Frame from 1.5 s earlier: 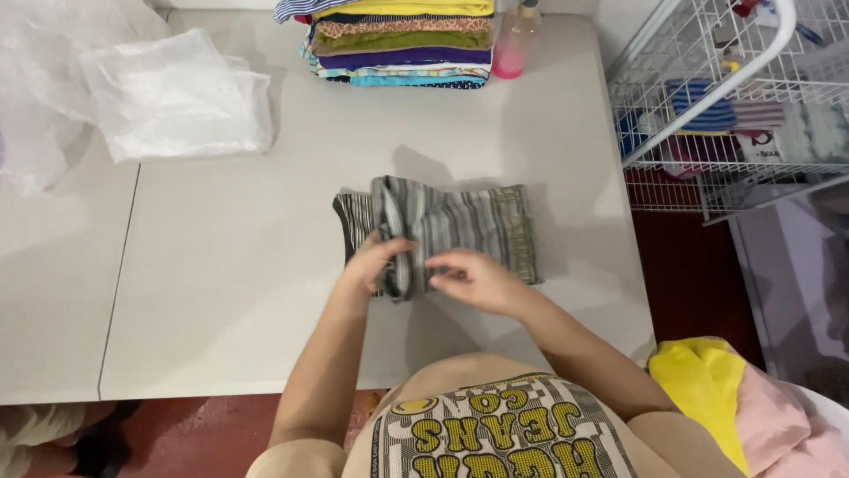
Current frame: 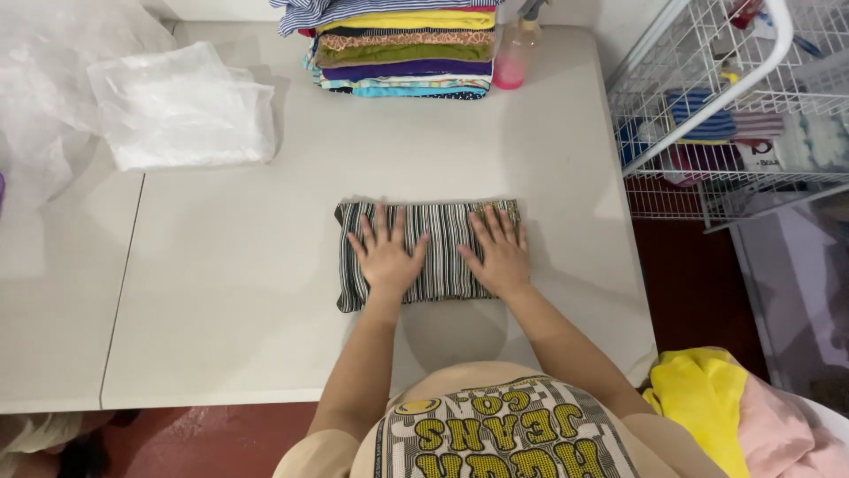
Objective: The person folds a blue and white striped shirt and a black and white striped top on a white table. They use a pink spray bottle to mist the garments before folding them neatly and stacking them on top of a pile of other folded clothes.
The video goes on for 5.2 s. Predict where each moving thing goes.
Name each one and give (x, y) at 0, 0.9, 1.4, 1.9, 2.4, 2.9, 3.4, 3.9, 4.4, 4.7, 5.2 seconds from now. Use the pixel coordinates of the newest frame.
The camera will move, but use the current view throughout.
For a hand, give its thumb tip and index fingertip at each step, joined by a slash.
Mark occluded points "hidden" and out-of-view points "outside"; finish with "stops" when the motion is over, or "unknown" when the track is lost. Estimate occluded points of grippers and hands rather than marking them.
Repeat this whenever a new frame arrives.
black and white striped top with gold print: (431, 252) (431, 243) (420, 244) (406, 236) (401, 263) (404, 273) (406, 250) (407, 13) outside outside outside
left hand: (427, 233)/(403, 210) (390, 239)/(393, 227) (401, 227)/(422, 245) (320, 232)/(358, 232) (269, 243)/(303, 226) (338, 303)/(343, 255) (324, 276)/(338, 219) (305, 57)/outside outside outside outside
right hand: (459, 245)/(471, 214) (492, 224)/(523, 207) (440, 287)/(440, 279) (500, 267)/(490, 273) (501, 293)/(485, 273) (470, 300)/(480, 262) (497, 263)/(495, 224) (525, 42)/outside outside outside outside

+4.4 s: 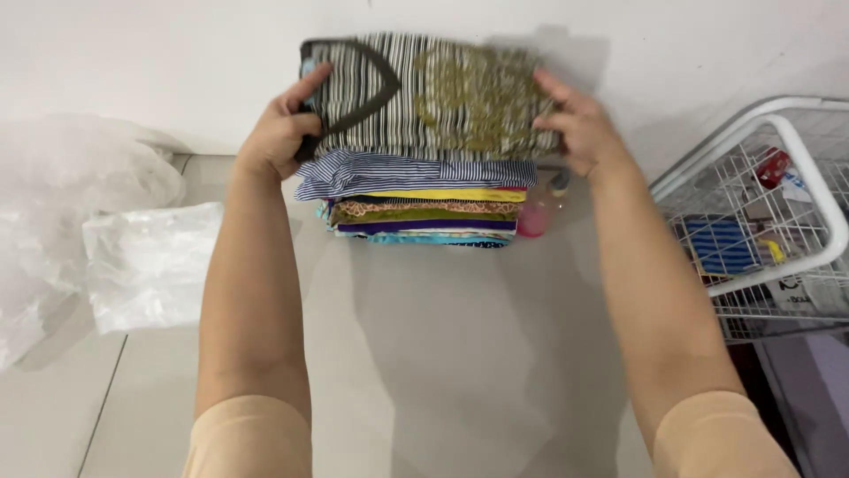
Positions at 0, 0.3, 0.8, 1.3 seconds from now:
black and white striped top with gold print: (424, 100) (422, 118) (439, 125) (439, 125)
left hand: (320, 133)/(331, 71) (326, 164)/(327, 110) (303, 173)/(290, 148) (360, 295)/(360, 268)
right hand: (535, 126)/(535, 76) (522, 142)/(525, 95) (525, 143)/(531, 110) (593, 230)/(589, 201)

